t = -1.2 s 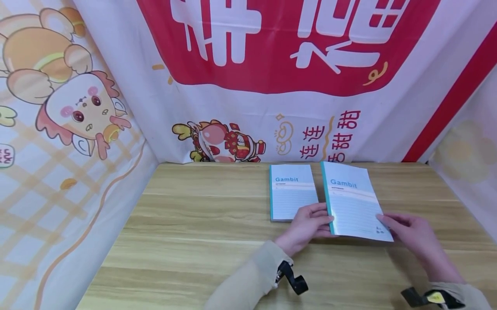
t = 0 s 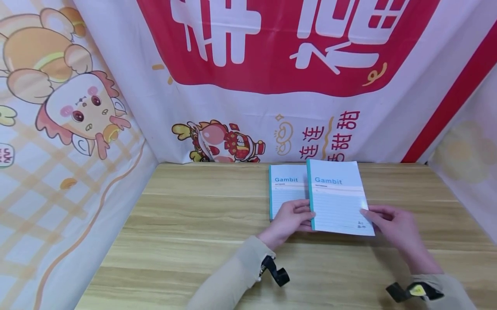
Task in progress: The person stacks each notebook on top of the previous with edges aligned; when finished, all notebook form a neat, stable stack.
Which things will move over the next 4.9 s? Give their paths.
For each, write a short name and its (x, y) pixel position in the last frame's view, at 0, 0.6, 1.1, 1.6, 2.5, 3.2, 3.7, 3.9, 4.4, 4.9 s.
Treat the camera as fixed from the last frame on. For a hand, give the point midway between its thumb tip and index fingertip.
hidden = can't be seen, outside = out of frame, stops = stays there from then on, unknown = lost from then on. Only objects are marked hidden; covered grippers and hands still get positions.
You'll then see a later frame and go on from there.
Gambit notebook with teal spine: (339, 195) (326, 196) (319, 193) (309, 188) (296, 183) (294, 188) stops
left hand: (310, 207) (298, 207) (290, 203) (281, 199) (268, 194) (268, 198) stops
right hand: (359, 207) (346, 206) (338, 203) (328, 197) (313, 192) (311, 196) stops

